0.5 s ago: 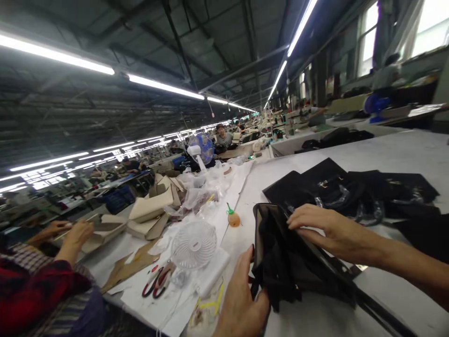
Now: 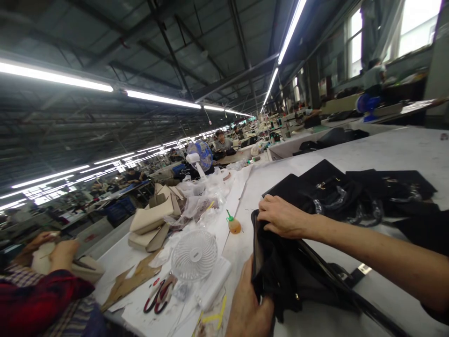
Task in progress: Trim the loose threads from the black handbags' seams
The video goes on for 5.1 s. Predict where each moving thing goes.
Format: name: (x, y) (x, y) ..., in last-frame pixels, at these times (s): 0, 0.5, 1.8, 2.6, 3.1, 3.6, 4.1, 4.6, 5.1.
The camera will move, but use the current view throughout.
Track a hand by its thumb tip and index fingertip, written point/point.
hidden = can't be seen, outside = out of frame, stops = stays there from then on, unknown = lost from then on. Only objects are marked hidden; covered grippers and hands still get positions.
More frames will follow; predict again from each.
black handbag with tan lining: (289, 270) (285, 266) (265, 273) (269, 272) (269, 268) (270, 270) (267, 268) stops
left hand: (274, 280)/(263, 246) (269, 279)/(264, 248) (231, 276)/(235, 264) (230, 256)/(236, 254) (231, 249)/(237, 250) (236, 238)/(238, 243) (241, 230)/(243, 231) (248, 223)/(248, 223) (248, 225)/(252, 218)
right hand: (265, 229)/(263, 225) (263, 218)/(266, 219) (247, 215)/(252, 214) (247, 215)/(252, 214) (250, 213)/(254, 212) (250, 212)/(254, 211) (249, 212)/(253, 210) (250, 214)/(254, 212) (250, 215)/(256, 215)

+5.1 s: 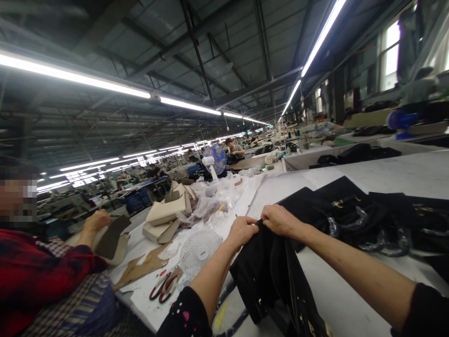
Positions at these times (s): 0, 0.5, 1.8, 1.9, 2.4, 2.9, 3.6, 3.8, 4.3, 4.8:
black handbag with tan lining: (272, 277) (273, 275) (303, 267) (301, 269) (302, 267) (298, 262) (297, 259) stops
left hand: (257, 231)/(261, 226) (261, 227)/(261, 229) (245, 235)/(245, 234) (243, 241)/(244, 238) (277, 249)/(290, 234) (286, 236)/(285, 238) (281, 226)/(279, 229) (281, 225)/(279, 229) (277, 226)/(275, 230) (272, 225)/(271, 227)
right hand: (259, 222)/(265, 223) (260, 221)/(263, 221) (344, 289)/(330, 246) (346, 280)/(328, 245) (336, 269)/(316, 243) (328, 255)/(321, 236) (313, 235)/(313, 234) (313, 233)/(315, 236) (299, 229)/(300, 232) (300, 230)/(302, 235)

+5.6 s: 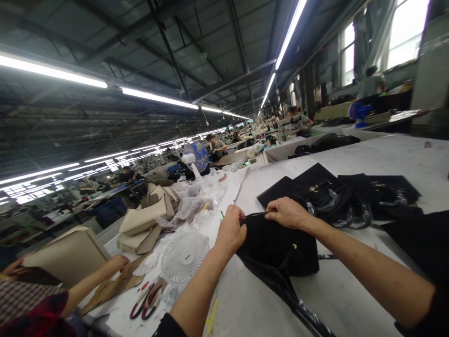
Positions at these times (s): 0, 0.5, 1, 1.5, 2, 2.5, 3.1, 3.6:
left hand: (241, 226)/(245, 219) (243, 225)/(242, 223) (243, 222)/(241, 226) (242, 219)/(241, 225) stops
right hand: (267, 215)/(269, 218) (267, 215)/(269, 218) (267, 215)/(269, 218) (262, 217)/(262, 216) (256, 217)/(257, 218) (252, 218)/(250, 218) (256, 215)/(257, 217) (249, 217)/(250, 217)

